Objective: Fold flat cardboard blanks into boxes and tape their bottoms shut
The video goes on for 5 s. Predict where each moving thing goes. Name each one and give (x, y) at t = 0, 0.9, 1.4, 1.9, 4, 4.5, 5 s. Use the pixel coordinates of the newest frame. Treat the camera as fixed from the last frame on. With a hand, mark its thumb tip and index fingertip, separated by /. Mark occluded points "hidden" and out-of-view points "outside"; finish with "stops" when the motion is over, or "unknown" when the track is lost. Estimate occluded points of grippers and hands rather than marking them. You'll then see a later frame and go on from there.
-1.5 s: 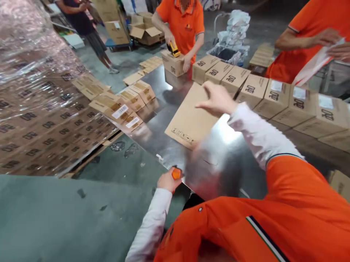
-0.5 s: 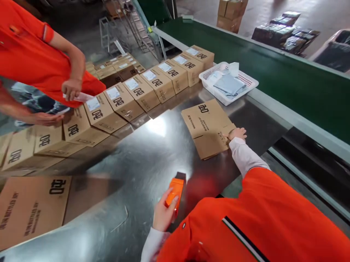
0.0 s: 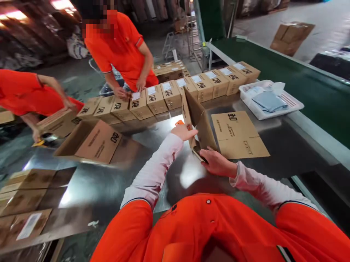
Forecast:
orange tape dispenser: (180, 124) (140, 163) (150, 162) (164, 161) (169, 183) (172, 191) (139, 202)
printed brown cardboard box: (197, 125) (167, 164) (179, 158) (184, 153) hidden hidden (149, 152)
left hand: (193, 131)/(187, 131) (160, 163)/(158, 162) (159, 169)/(156, 156) (168, 174)/(156, 161) (172, 196)/(169, 174) (181, 206)/(176, 194) (141, 204)/(136, 199)
right hand: (203, 161)/(204, 160) (172, 167)/(178, 143) (169, 170)/(162, 158) (177, 145)/(174, 137) unknown

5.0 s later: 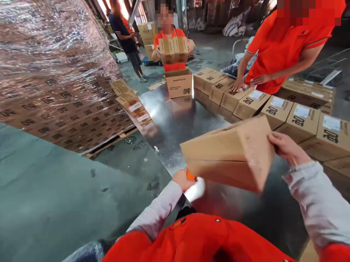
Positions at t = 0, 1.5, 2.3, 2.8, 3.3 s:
orange tape dispenser: (191, 175) (264, 233) hidden hidden (249, 176)
printed brown cardboard box: (230, 153) (194, 100) stops
printed brown cardboard box: hidden outside outside (295, 228) (301, 238)
left hand: (192, 180)/(190, 171) (260, 242)/(264, 224) (257, 198)/(255, 192) unknown
right hand: (257, 134)/(257, 138) outside outside/(260, 252) (287, 180)/(295, 174) (261, 225)/(263, 223)

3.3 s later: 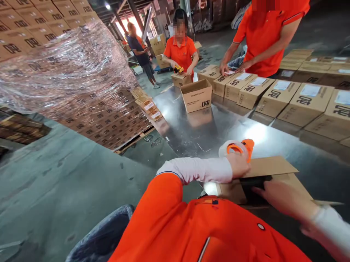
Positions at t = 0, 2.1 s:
orange tape dispenser: (238, 149) (275, 176)
printed brown cardboard box: (265, 180) (274, 182)
left hand: (246, 173)/(242, 170) (273, 187)/(278, 171)
right hand: (249, 188)/(254, 190) (278, 162)/(280, 174)

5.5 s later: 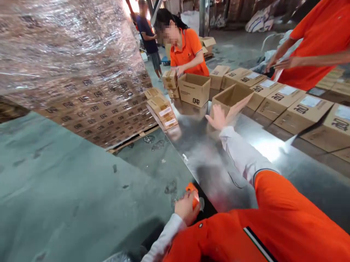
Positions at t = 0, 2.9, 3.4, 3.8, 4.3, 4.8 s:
printed brown cardboard box: (231, 106) hidden hidden hidden (347, 179) (347, 179)
right hand: (207, 115)/(211, 108) outside outside unknown

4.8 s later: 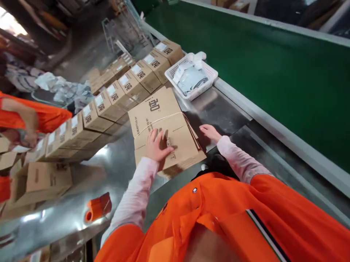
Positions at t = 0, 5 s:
orange tape dispenser: (98, 207) (86, 213)
left hand: (175, 150)/(167, 136) (100, 218)/(99, 215)

